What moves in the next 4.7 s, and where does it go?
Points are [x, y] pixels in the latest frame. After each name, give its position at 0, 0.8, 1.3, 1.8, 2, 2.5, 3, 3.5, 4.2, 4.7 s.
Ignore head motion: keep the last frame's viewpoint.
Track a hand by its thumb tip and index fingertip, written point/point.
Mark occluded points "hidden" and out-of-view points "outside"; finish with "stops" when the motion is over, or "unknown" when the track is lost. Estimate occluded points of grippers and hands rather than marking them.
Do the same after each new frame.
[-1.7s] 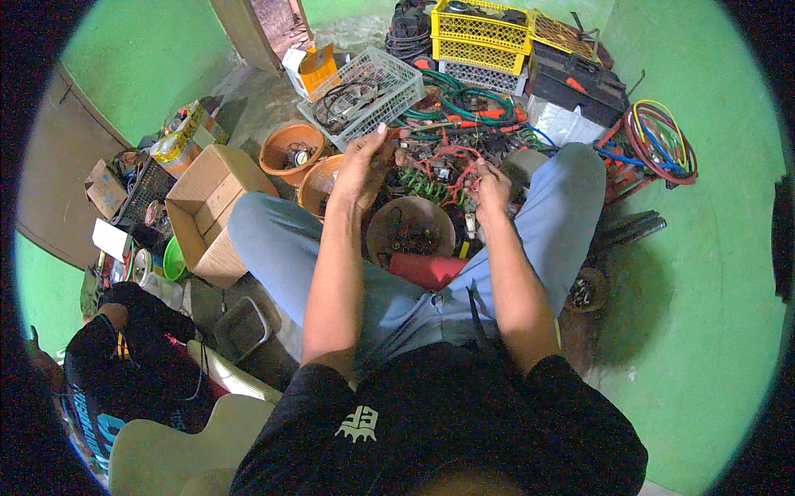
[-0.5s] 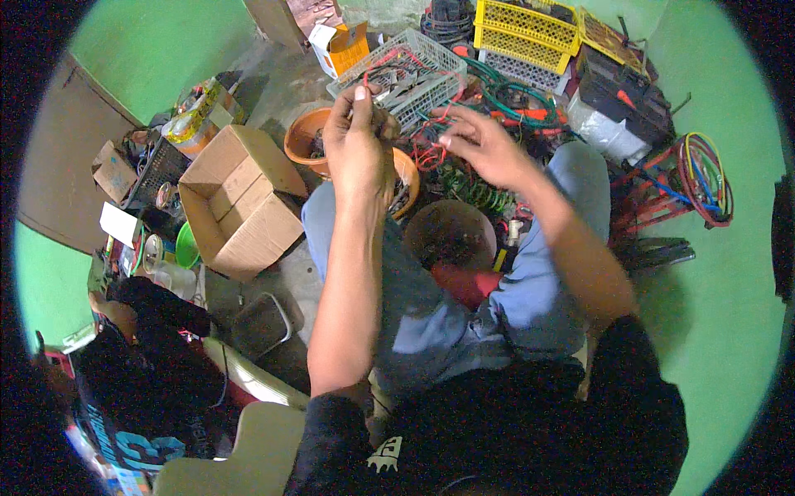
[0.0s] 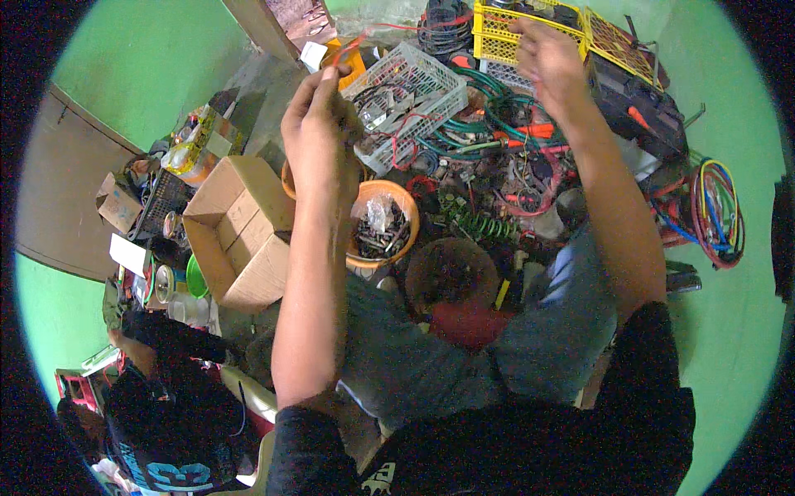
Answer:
thin red wire: [395, 30] [454, 134] [471, 93] [474, 112] [477, 113] [490, 99] [482, 115] [489, 113] [494, 101] [484, 105]
left hand: [333, 71]/[352, 74] [403, 71]/[415, 71] [406, 67]/[413, 66] [455, 95]/[452, 91] [455, 95]/[451, 95] [463, 96]/[458, 100] [466, 90]/[462, 98] [461, 91]/[457, 99] [457, 86]/[454, 95] [454, 87]/[451, 96]
right hand: [523, 30]/[510, 35] [465, 148]/[457, 153] [480, 103]/[478, 100] [469, 103]/[467, 99] [472, 102]/[469, 101] [499, 89]/[502, 88] [493, 95]/[486, 98] [486, 95]/[478, 106] [503, 85]/[491, 91] [481, 112]/[479, 116]

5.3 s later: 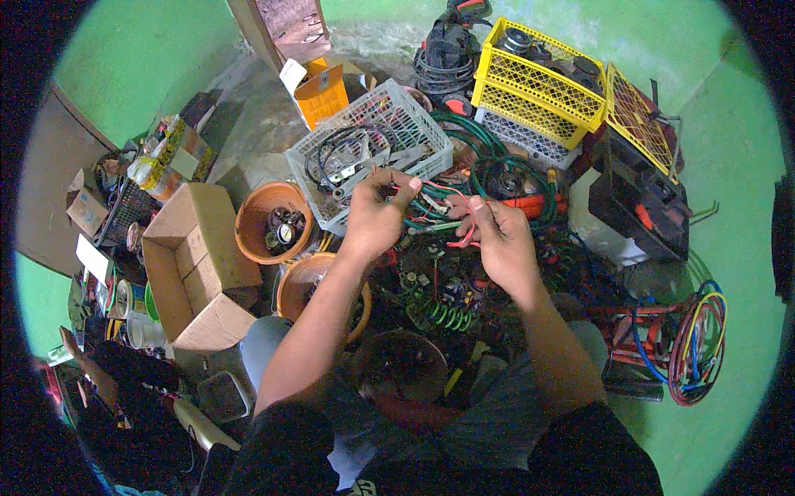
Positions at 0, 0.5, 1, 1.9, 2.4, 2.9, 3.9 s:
thin red wire: [465, 205] [471, 182] [482, 164] [519, 200] [581, 280] [593, 288] [507, 267]
left hand: [416, 181]/[412, 189] [373, 160]/[378, 173] [350, 157]/[351, 171] [383, 160]/[387, 154] [527, 239]/[546, 231] [599, 271]/[610, 264] [415, 275]/[410, 271]
right hand: [476, 199]/[459, 212] [581, 172]/[558, 172] [644, 175]/[626, 169] [674, 210]/[665, 204] [675, 252]/[673, 248] [649, 255]/[655, 250] [467, 266]/[466, 266]

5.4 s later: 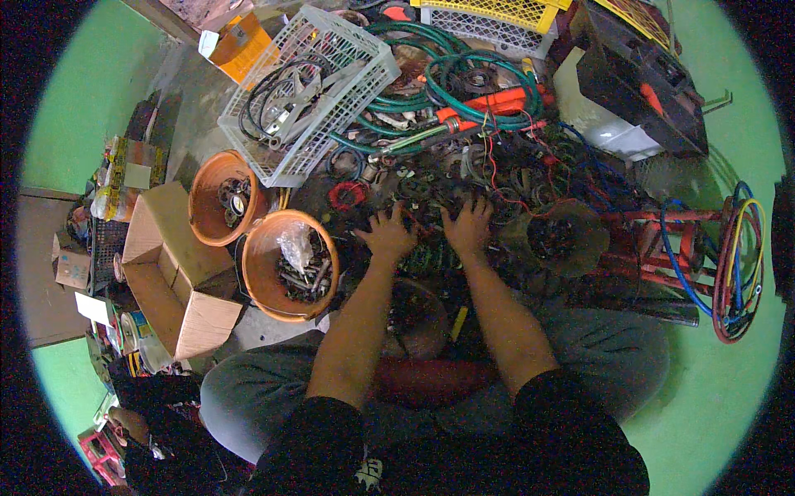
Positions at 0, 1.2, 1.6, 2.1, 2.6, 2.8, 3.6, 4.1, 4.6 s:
flat dark tapered piece: hidden hidden hidden hidden hidden hidden [457, 168] [427, 179] [367, 189]
left hand: [416, 226]/[395, 202] [427, 181]/[414, 181] [435, 196]/[421, 192] [419, 181]/[420, 188] [418, 184]/[427, 194] [419, 183]/[433, 195] [404, 153]/[425, 146] [385, 153]/[415, 129] [354, 160]/[385, 136]
right hand: [451, 214]/[469, 193] [445, 184]/[456, 170] [443, 194]/[453, 185] [445, 192]/[441, 197] [446, 195]/[447, 196] [449, 193]/[445, 194] [478, 157]/[458, 148] [479, 162]/[457, 127] [426, 195]/[415, 161]

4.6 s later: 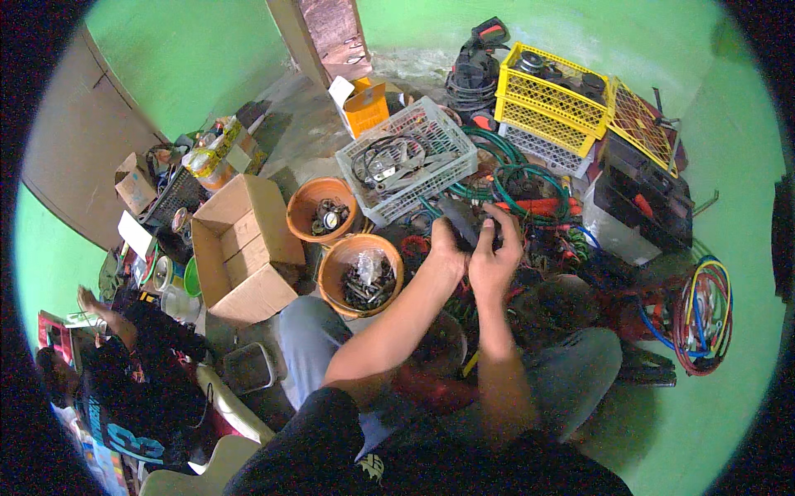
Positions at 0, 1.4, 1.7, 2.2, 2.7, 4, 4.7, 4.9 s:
flat dark tapered piece: [460, 219] [426, 158] [429, 155] [413, 155] [302, 182] [396, 192] [414, 160] [404, 149]
small rusty metal plate: hidden [436, 176] [463, 162] [466, 157] [374, 194] hidden hidden hidden
thick round gray metal clutch: hidden [411, 169] [414, 167] [398, 165] [292, 195] [379, 199] [354, 199] [348, 199]
small shiny metal nut: hidden hidden [439, 177] [423, 176] hidden [406, 206] [373, 205] [368, 203]
left hand: [452, 206]/[472, 198] [407, 164]/[428, 156] [409, 160]/[426, 152] [392, 158]/[408, 152] [283, 193]/[297, 181] [368, 187]/[386, 182] [347, 192]/[363, 184] [341, 191]/[357, 182]
right hand: [491, 223]/[490, 207] [454, 168]/[449, 160] [476, 150]/[471, 143] [478, 147]/[476, 145] [378, 184]/[378, 183] [392, 173]/[395, 162] [428, 149]/[429, 153] [421, 146]/[421, 153]

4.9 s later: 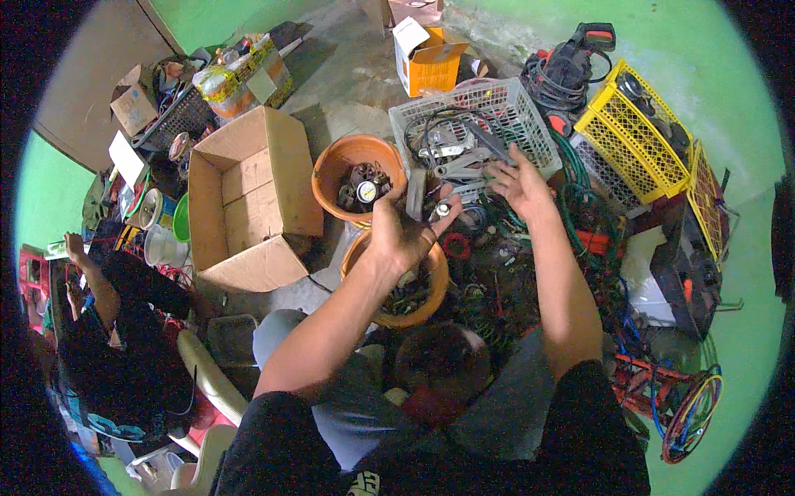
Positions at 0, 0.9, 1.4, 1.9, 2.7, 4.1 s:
thick round gray metal clutch: [416, 196] [421, 195] [371, 217] [367, 225] [380, 225] [479, 297]
small shiny metal nut: [442, 210] [469, 221] [456, 230] hidden hidden hidden
silver bolt: hidden hidden [400, 232] [396, 241] [408, 245] [488, 318]
perforated metal disc: hidden [440, 160] [395, 180] [393, 187] [406, 184] [510, 271]
left hand: [409, 181]/[435, 177] [414, 176]/[451, 171] [363, 197]/[405, 194] [360, 205]/[394, 208] [371, 205]/[407, 214] [465, 259]/[504, 294]
right hand: [514, 147]/[505, 150] [469, 229]/[473, 212] [455, 242]/[464, 228] [440, 234]/[440, 220] [440, 249]/[444, 236] [492, 354]/[496, 345]

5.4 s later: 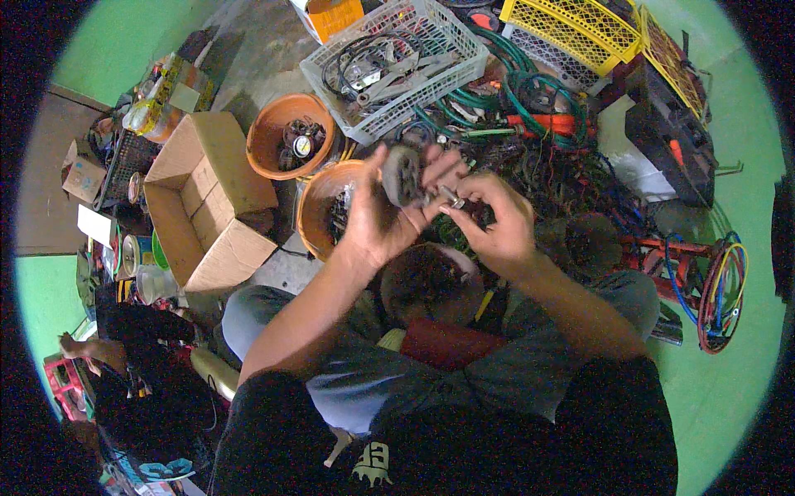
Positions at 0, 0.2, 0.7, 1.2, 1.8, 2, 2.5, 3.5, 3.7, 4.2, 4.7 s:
thick round gray metal clutch: [401, 175] [338, 137] [334, 140] [392, 163] [456, 216] [457, 220] [446, 196] [353, 137] [348, 134] [363, 122] [398, 132]
silver bolt: [451, 196] [457, 187] [450, 191] [513, 205] hidden hidden hidden hidden hidden hidden hidden
perforated metal disc: hidden hidden hidden hidden [513, 211] [515, 221] [512, 185] [414, 70] [399, 76] [408, 65] [408, 65]
left hand: [379, 144]/[435, 144] [305, 110]/[365, 101] [299, 113]/[362, 104] [373, 132]/[409, 143] [450, 173]/[482, 218] [453, 177]/[484, 225] [434, 157]/[471, 190] [353, 130]/[360, 137] [349, 134]/[354, 139] [362, 132]/[358, 135] [386, 137]/[383, 133]
right hand: [450, 209]/[460, 190] [456, 197]/[464, 183] [443, 204]/[456, 186] [513, 215]/[519, 199] [571, 231]/[574, 211] [539, 230]/[539, 207] [531, 176]/[533, 170] [416, 65]/[419, 64] [418, 74]/[419, 70] [368, 100]/[366, 103] [405, 117]/[395, 117]

